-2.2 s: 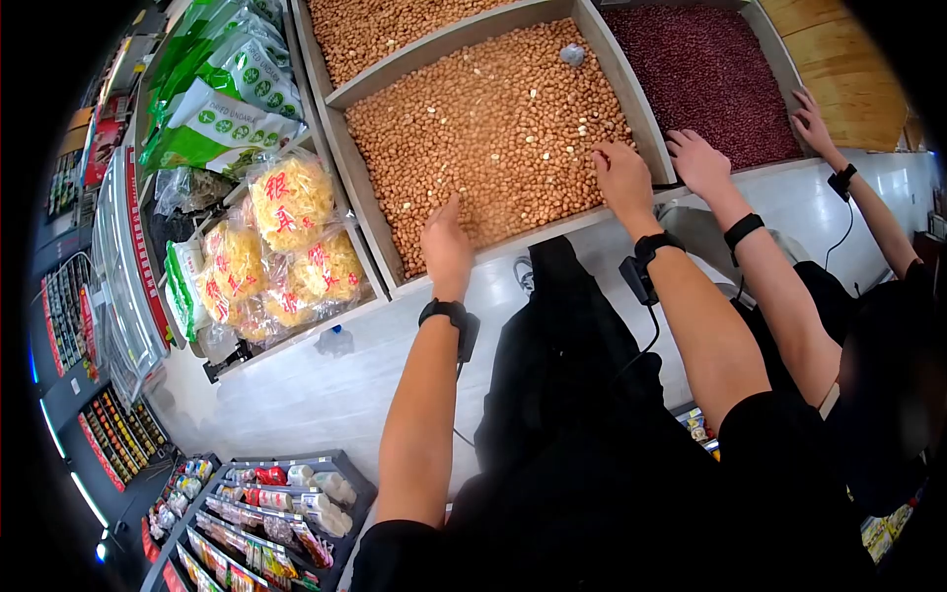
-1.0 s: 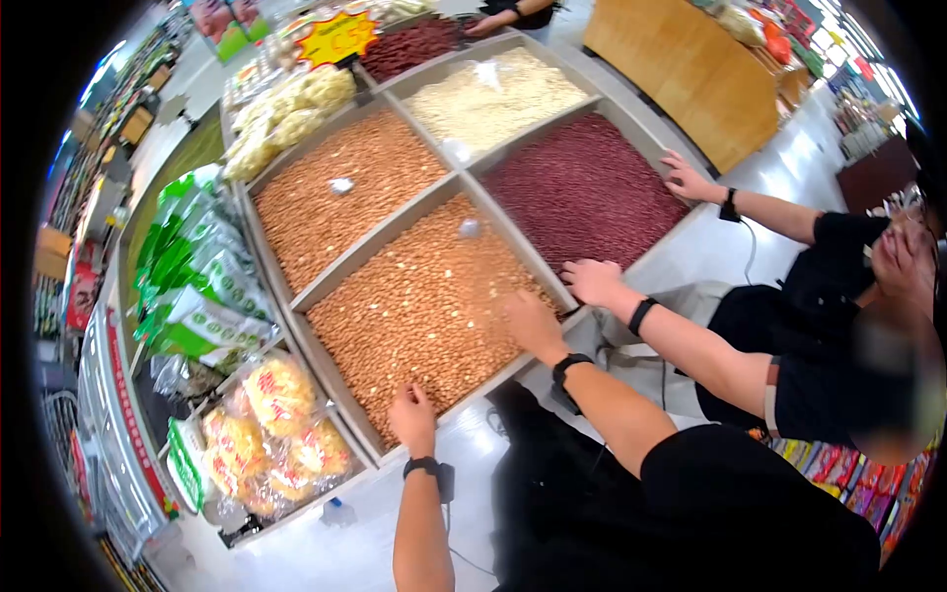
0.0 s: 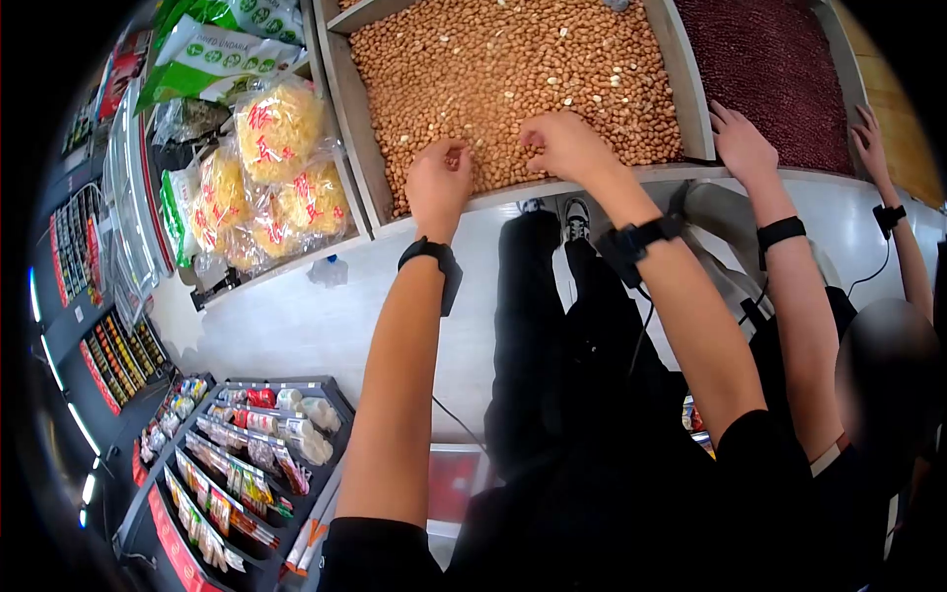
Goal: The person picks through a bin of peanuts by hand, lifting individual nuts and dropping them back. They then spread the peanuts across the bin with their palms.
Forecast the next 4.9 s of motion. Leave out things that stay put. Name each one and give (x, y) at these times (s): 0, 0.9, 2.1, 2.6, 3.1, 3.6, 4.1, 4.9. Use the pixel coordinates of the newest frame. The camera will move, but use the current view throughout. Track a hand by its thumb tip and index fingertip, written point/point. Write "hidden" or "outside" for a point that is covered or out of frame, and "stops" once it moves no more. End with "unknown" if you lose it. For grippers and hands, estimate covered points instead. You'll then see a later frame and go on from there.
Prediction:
left hand: (466, 147)/(462, 144) (485, 162)/(484, 151) (466, 145)/(462, 132) (470, 146)/(468, 143) (464, 143)/(461, 131) (472, 141)/(468, 143) (466, 143)/(463, 144) (466, 146)/(462, 147)
right hand: (531, 160)/(525, 138) (513, 128)/(508, 126) (611, 108)/(617, 99) (603, 109)/(613, 105) (611, 108)/(609, 97) (607, 112)/(611, 111) (613, 103)/(615, 105) (605, 111)/(612, 111)

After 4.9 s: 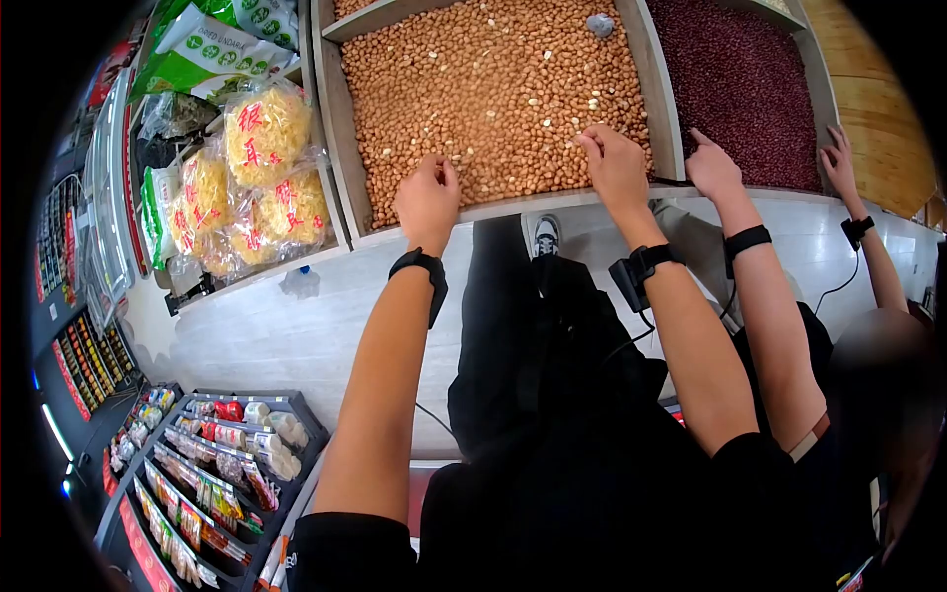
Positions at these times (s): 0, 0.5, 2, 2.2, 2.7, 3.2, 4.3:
left hand: (447, 161)/(444, 163) (464, 171)/(457, 169) (486, 191)/(493, 186) (480, 186)/(490, 178) (466, 154)/(472, 158) (499, 157)/(502, 147) (430, 164)/(425, 164)
right hand: (582, 133)/(589, 134) (581, 138)/(587, 127) (554, 129)/(551, 122) (565, 135)/(563, 124) (553, 140)/(566, 138) (572, 132)/(572, 121) (574, 135)/(572, 138)

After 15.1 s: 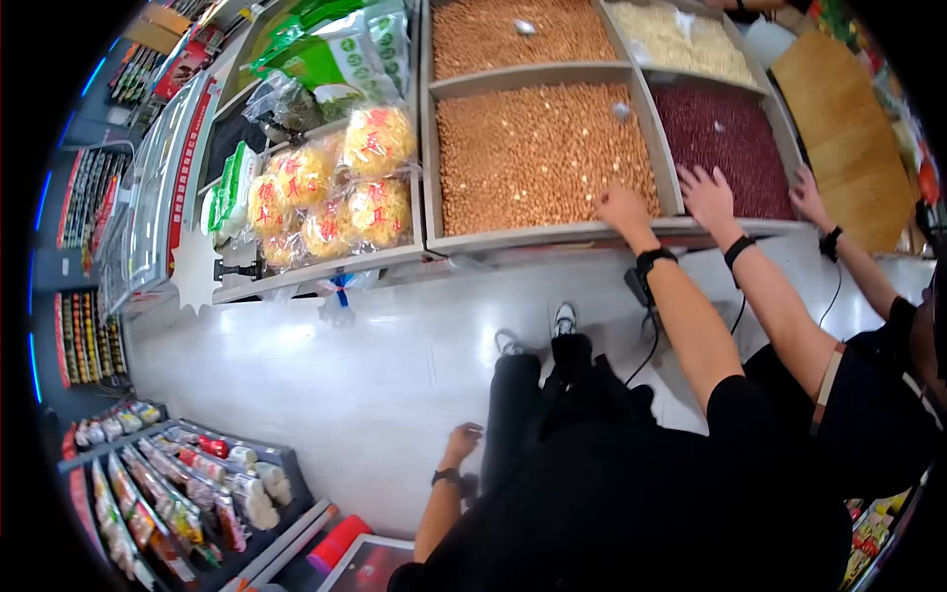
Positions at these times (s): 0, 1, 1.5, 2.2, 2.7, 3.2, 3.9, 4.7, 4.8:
left hand: (476, 428)/(481, 426) (541, 173)/(546, 140) (527, 152)/(528, 154) (505, 138)/(474, 117) (540, 140)/(542, 113) (497, 138)/(484, 111) (503, 113)/(499, 89) (514, 209)/(544, 185) (528, 223)/(556, 202)
right hand: (600, 195)/(605, 197) (569, 176)/(556, 145) (564, 152)/(563, 160) (590, 131)/(616, 113) (541, 134)/(546, 105) (572, 132)/(589, 107) (565, 97)/(584, 75) (563, 200)/(537, 152) (562, 213)/(537, 168)

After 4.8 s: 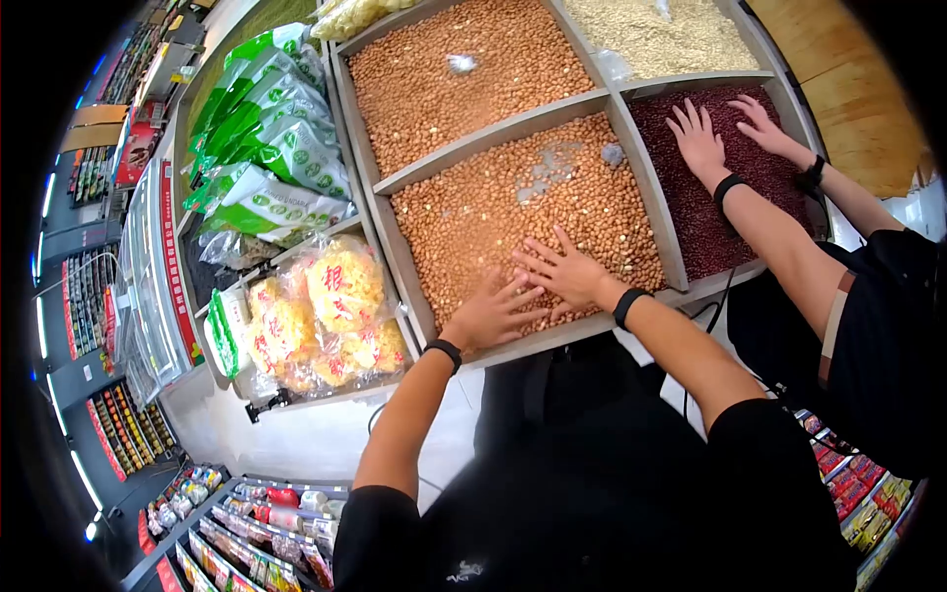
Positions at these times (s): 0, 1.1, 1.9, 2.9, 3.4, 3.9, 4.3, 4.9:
pile of shelled peanuts: (524, 222) (519, 225) (522, 233) (522, 233) (521, 242) stops
left hand: (523, 331)/(548, 305) (507, 318)/(494, 292) (496, 325)/(491, 322) (483, 318)/(480, 321) (481, 318)/(478, 323) (483, 318)/(479, 321) (483, 318)/(479, 321) (492, 311)/(485, 295)
right hand: (556, 312)/(520, 265) (558, 296)/(552, 264) (573, 290)/(578, 282) (562, 263)/(557, 248) (586, 198)/(594, 186) (594, 265)/(597, 242) (595, 205)/(594, 189) (618, 264)/(622, 261)

